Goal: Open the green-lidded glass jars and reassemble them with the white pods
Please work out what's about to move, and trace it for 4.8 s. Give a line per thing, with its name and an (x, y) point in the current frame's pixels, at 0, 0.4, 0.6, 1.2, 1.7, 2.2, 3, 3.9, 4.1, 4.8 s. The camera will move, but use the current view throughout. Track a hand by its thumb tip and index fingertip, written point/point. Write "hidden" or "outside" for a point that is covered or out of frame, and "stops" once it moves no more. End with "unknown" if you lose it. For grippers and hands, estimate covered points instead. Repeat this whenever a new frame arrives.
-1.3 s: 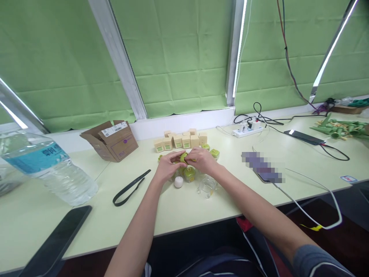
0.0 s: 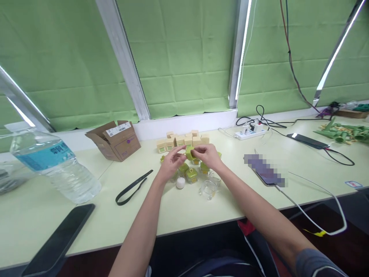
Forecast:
green square lid: (190, 153) (176, 151) (178, 153) (181, 151) (183, 153) (184, 152) hidden (175, 154) (178, 155) (186, 156)
white round pod: hidden hidden hidden (188, 150) (189, 152) (187, 153) (187, 156) (179, 150) (181, 151) (191, 157)
clear square jar: (208, 190) (208, 190) (208, 190) (208, 190) (208, 190) (208, 190) (208, 190) (208, 190) (207, 190) (197, 157)
left hand: (187, 158)/(187, 148) (183, 156)/(177, 144) (184, 158)/(180, 145) (186, 158)/(181, 145) (188, 160)/(183, 146) (185, 155)/(185, 147) (184, 153)/(186, 149) (176, 150)/(176, 146) (178, 150)/(179, 146) (189, 159)/(187, 151)
right hand: (190, 152)/(190, 157) (193, 148)/(194, 150) (188, 156)/(188, 152) (187, 152)/(185, 145) (188, 155)/(186, 147) (186, 158)/(184, 149) (186, 158)/(183, 151) (196, 157)/(196, 161) (205, 191)/(202, 180) (195, 166)/(191, 148)

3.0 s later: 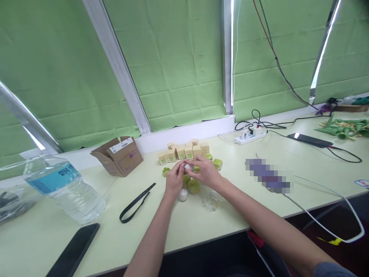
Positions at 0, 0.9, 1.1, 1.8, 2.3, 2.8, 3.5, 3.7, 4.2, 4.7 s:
green square lid: hidden (175, 167) (178, 167) (186, 168) (187, 168) (168, 166) (168, 178) hidden hidden hidden
white round pod: (188, 167) (180, 162) (182, 163) (192, 168) (193, 168) hidden hidden hidden hidden hidden
clear square jar: (210, 202) (210, 202) (210, 201) (198, 168) (196, 168) (168, 170) (167, 182) hidden hidden hidden
green square lid: (185, 179) (185, 179) (185, 179) (185, 179) (185, 179) (185, 179) (185, 177) (187, 169) (195, 160) (194, 162)
left hand: (185, 165)/(187, 160) (177, 162)/(177, 158) (178, 162)/(180, 158) (190, 170)/(187, 162) (190, 171)/(187, 163) (175, 166)/(172, 159) (168, 174)/(169, 172) (179, 170)/(175, 161) (183, 178)/(186, 168) (190, 172)/(187, 170)
right hand: (188, 169)/(184, 162) (197, 168)/(198, 171) (209, 202)/(205, 190) (197, 177)/(191, 159) (194, 173)/(189, 163) (187, 171)/(184, 168) (185, 173)/(186, 174) (185, 166)/(186, 168) (196, 155)/(196, 157) (195, 156)/(195, 158)

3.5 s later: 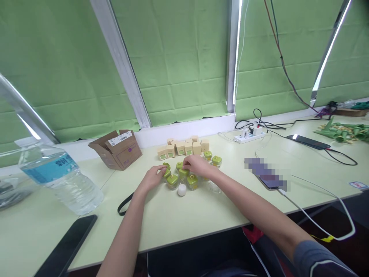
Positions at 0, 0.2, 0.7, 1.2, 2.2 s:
green square lid: (184, 172) (187, 165) (195, 156) (194, 157) (189, 158)
left hand: (167, 169)/(168, 167) (179, 165)/(175, 157) (182, 173)/(185, 163) (189, 168)/(186, 166) (195, 164)/(185, 154)
right hand: (184, 168)/(185, 170) (185, 161)/(185, 164) (196, 151)/(196, 154) (195, 153)/(195, 154) (191, 153)/(190, 156)

